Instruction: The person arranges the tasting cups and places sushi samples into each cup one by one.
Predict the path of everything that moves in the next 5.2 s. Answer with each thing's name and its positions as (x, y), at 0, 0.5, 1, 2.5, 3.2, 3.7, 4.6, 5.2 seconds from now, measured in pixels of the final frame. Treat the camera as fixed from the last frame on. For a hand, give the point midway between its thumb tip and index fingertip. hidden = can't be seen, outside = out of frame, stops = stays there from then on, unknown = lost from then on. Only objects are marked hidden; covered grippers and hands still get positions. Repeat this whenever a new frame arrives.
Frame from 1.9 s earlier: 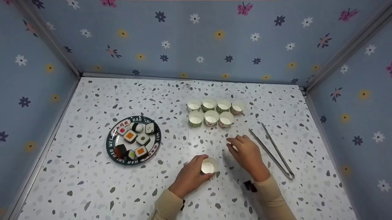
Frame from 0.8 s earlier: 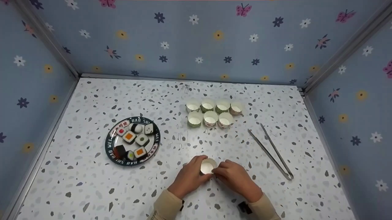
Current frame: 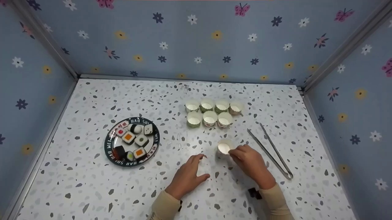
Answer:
small paper tasting cup: (224, 149) (241, 123) (239, 120) stops
left hand: (202, 161) (203, 162) (201, 162) (200, 161) (156, 151) (112, 154) (111, 158) (112, 158)
right hand: (226, 151) (239, 127) (237, 124) (240, 148) (253, 147) (261, 147) (268, 152) (271, 149)

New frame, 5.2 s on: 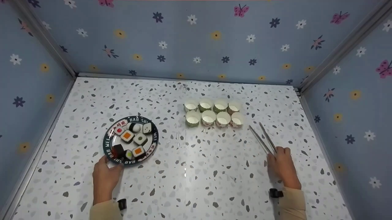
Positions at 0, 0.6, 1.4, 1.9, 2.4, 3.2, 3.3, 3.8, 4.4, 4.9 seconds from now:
metal tongs: (269, 149) (267, 140) (229, 137) (203, 140) (184, 136) (173, 133) (172, 133) (172, 133) (182, 128) (191, 121)
sushi roll with speckled white top: (148, 128) (148, 128) (148, 128) (148, 128) (148, 128) (148, 128) (148, 128) (148, 128) (158, 120) (169, 112)
right hand: (269, 148) (266, 142) (228, 140) (205, 141) (187, 137) (175, 133) (175, 134) (175, 134) (184, 127) (195, 123)

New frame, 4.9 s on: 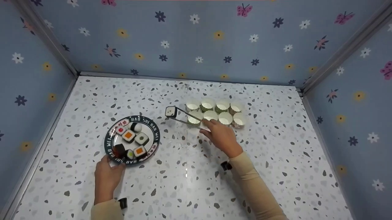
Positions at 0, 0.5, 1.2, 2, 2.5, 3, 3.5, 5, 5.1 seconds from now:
metal tongs: (193, 121) (203, 117) (209, 113) (209, 113) (208, 115) (192, 125) (177, 137) (165, 143) (165, 143)
sushi roll with speckled white top: (171, 112) (183, 105) (193, 102) (193, 106) stops
right hand: (196, 123) (206, 119) (213, 116) (211, 115) (210, 117) (194, 125) (179, 137) (167, 144) (167, 144)

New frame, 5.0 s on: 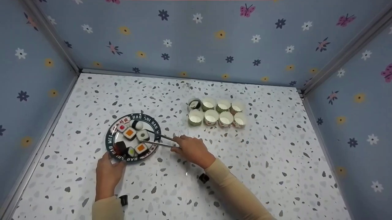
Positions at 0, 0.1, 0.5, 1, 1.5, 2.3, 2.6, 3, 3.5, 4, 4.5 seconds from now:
metal tongs: (166, 141) (166, 141) (170, 139) (181, 132) (206, 117) (223, 113) (222, 114) (222, 114) (211, 114) (187, 124) (166, 129)
sushi roll with green center: (143, 136) (142, 135) (146, 133) (160, 123) (186, 106) (208, 100) (208, 101) stops
right hand: (168, 142) (168, 142) (171, 140) (184, 133) (207, 121) (224, 112) (223, 112) (223, 113) (214, 118) (189, 124) (173, 132)

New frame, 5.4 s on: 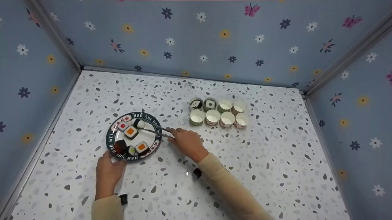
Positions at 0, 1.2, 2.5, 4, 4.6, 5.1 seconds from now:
metal tongs: (159, 131) (205, 118) (241, 119) (174, 152) (167, 154) (166, 153)
white nigiri with seaweed band: (139, 123) (186, 106) (227, 104) stops
right hand: (164, 131) (209, 122) (242, 126) (178, 152) (170, 154) (170, 153)

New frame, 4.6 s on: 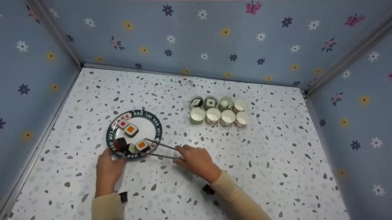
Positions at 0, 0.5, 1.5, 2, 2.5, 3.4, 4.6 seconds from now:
metal tongs: (167, 152) (166, 151) (225, 123) (253, 119) (254, 119) (232, 118) (149, 148)
square sushi with orange center: (142, 145) (143, 143) (207, 105) (240, 102) (241, 104) (239, 107) (239, 107)
right hand: (170, 152) (170, 151) (226, 125) (253, 124) (253, 125) (233, 122) (158, 152)

